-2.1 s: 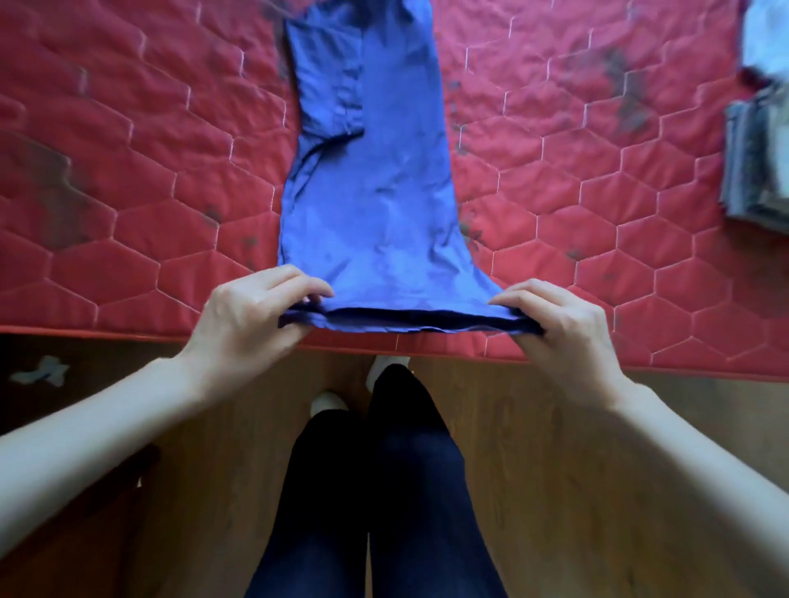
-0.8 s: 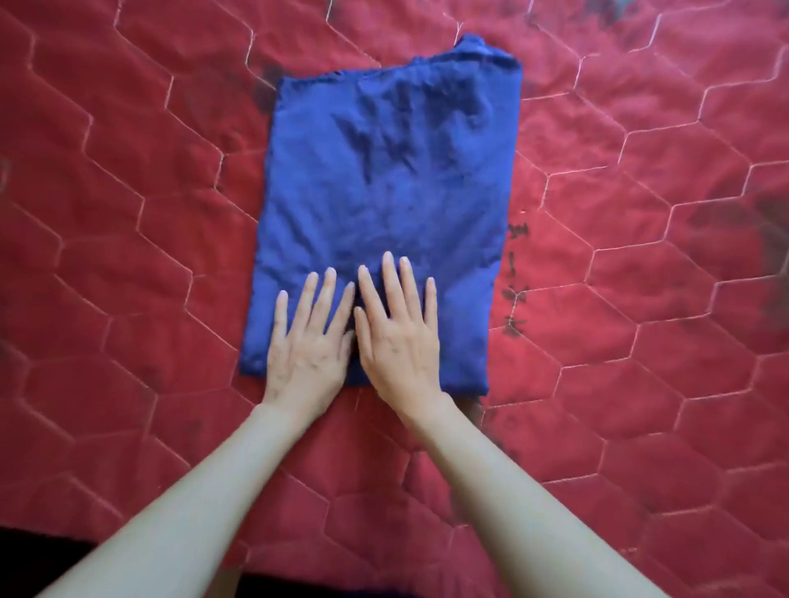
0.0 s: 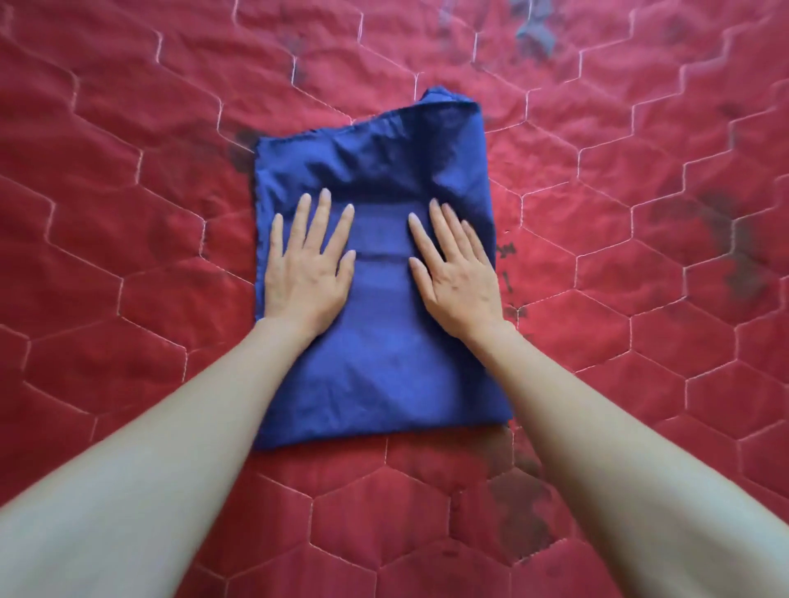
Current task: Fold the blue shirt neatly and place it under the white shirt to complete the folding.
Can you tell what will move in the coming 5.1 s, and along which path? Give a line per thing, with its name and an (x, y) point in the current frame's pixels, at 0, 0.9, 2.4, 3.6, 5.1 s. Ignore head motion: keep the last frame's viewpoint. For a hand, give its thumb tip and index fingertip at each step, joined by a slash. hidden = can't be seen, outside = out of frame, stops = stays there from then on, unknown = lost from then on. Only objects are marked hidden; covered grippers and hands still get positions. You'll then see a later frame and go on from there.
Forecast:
blue shirt: (380, 277) (382, 285) (385, 287) (384, 369) (383, 351)
left hand: (347, 254)/(342, 213) (317, 146)/(302, 101) (288, 414)/(304, 395) (261, 316)/(267, 301) (303, 404)/(296, 354)
right hand: (419, 257)/(423, 218) (436, 143)/(453, 103) (489, 396)/(481, 387) (488, 278)/(485, 265) (470, 377)/(483, 335)

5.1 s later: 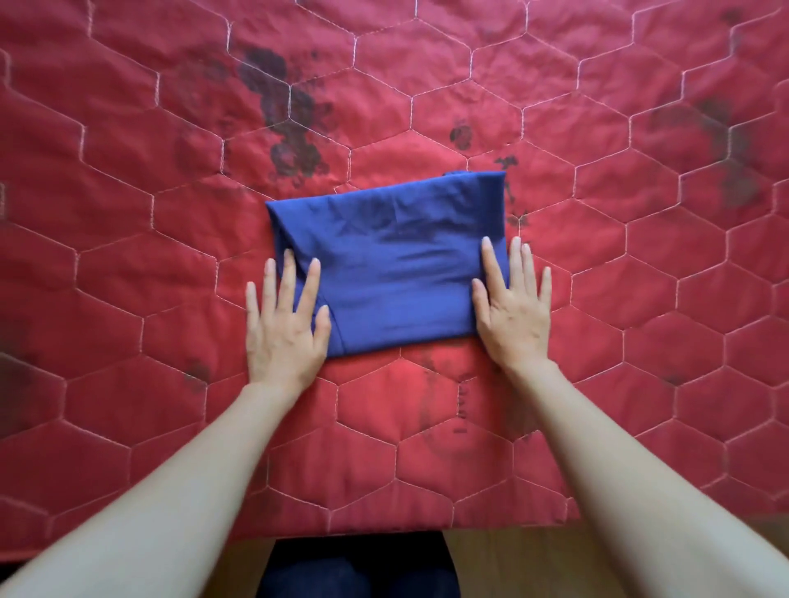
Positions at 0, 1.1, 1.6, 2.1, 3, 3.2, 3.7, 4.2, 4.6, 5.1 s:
blue shirt: (394, 261) (393, 282) (399, 279) outside hidden hidden hidden outside outside outside
left hand: (324, 308)/(315, 267) (331, 283)/(311, 248) (330, 261)/(309, 217) outside unknown
right hand: (475, 283)/(486, 244) (459, 276)/(490, 236) (477, 271)/(517, 231) outside unknown

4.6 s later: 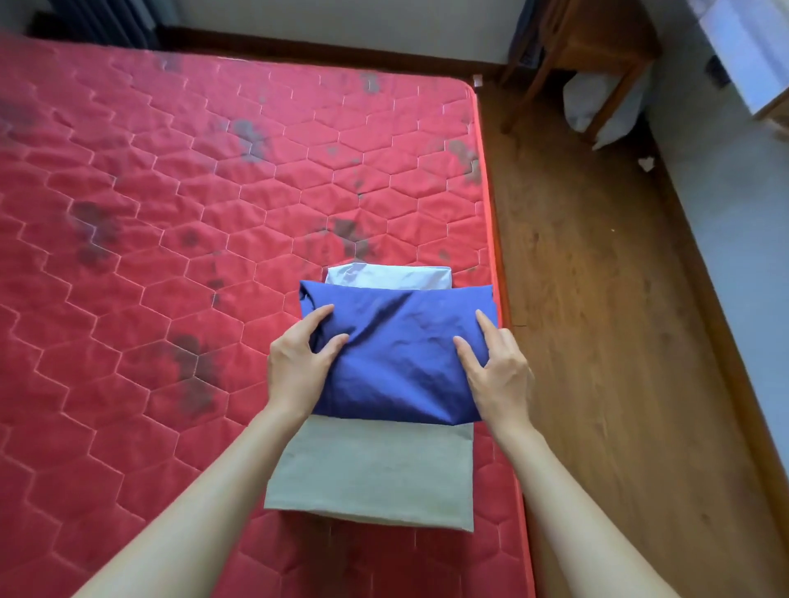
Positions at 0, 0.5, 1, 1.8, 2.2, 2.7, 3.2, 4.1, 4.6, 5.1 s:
blue shirt: (398, 353) (387, 298) (388, 306) (389, 309) (392, 309) (390, 310) (389, 309) (395, 296) (390, 414) (383, 444)
folded white shirt pile: (390, 277) (390, 277) (390, 277) (390, 277) (390, 277) (390, 277) (325, 291) (324, 267) (289, 392) (308, 419)
left hand: (346, 338)/(331, 309) (351, 290)/(339, 271) (355, 301)/(344, 284) (377, 309)/(367, 290) (387, 296)/(382, 275) (353, 290)/(336, 271) (353, 297)/(336, 274) (355, 288)/(336, 253) (337, 408)/(307, 359) (340, 432)/(321, 392)
right hand: (457, 339)/(480, 311) (426, 292)/(442, 275) (429, 302)/(442, 285) (419, 295)/(429, 272) (407, 296)/(414, 273) (419, 296)/(436, 272) (420, 304)/(439, 281) (431, 292)/(455, 260) (443, 408)/(479, 365) (423, 446)/(452, 414)

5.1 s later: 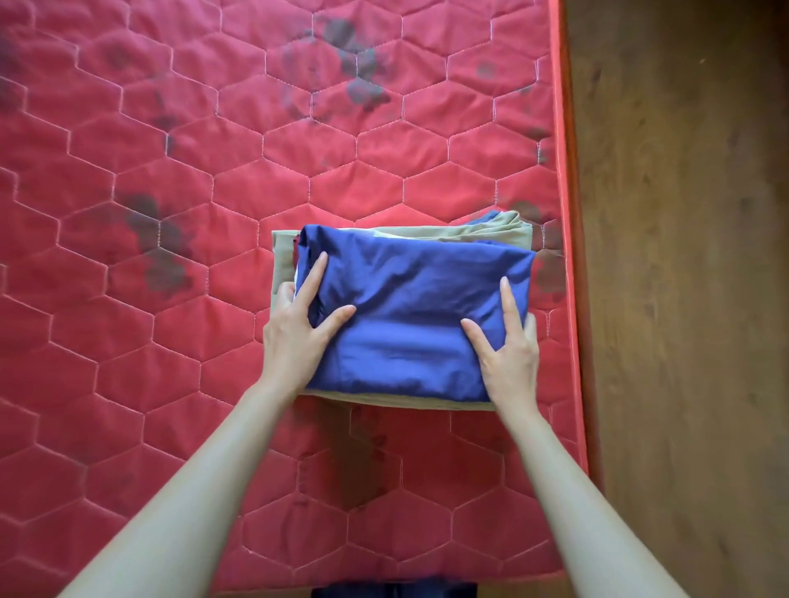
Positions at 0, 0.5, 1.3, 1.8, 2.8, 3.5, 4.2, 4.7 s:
blue shirt: (411, 316) (411, 317) (405, 315) (407, 315) (408, 313) (417, 414) hidden hidden
folded white shirt pile: (297, 271) (315, 309) (315, 309) (315, 309) (317, 346) (286, 508) hidden hidden
folded khaki trousers pile: (401, 399) (401, 399) (401, 399) (397, 396) (399, 386) (400, 457) (429, 548) (568, 551)
left hand: (351, 303)/(322, 251) (348, 298)/(327, 257) (360, 287)/(347, 247) (303, 292)/(283, 252) (317, 321)/(298, 265) (305, 420)/(279, 349) unknown
right hand: (465, 317)/(506, 274) (477, 311)/(512, 276) (458, 311)/(485, 272) (514, 312)/(529, 284) (477, 337)/(503, 295) (502, 442)/(555, 374) unknown

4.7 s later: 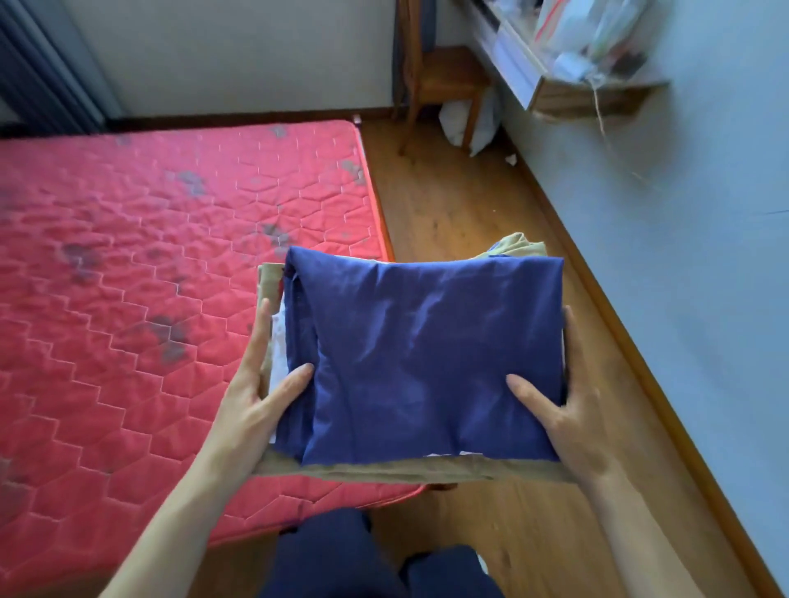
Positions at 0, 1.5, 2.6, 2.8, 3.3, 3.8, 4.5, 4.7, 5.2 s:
blue shirt: (422, 358) (589, 104) outside outside outside outside (201, 16) (209, 56) (241, 133)
folded white shirt pile: (277, 343) (544, 83) outside outside outside outside (233, 15) (246, 53) (278, 132)
folded khaki trousers pile: (417, 470) (602, 155) (438, 1) outside outside outside (225, 10) (224, 42) (248, 116)
left hand: (311, 365)/(273, 285) (535, 116)/(506, 81) outside outside outside outside (230, 27)/(228, 36) (241, 61)/(246, 72) (267, 125)/(281, 138)
right hand: (511, 373)/(558, 305) (632, 103)/(647, 65) outside outside outside outside (181, 4)/outside (182, 45)/(151, 46) (211, 132)/(189, 144)

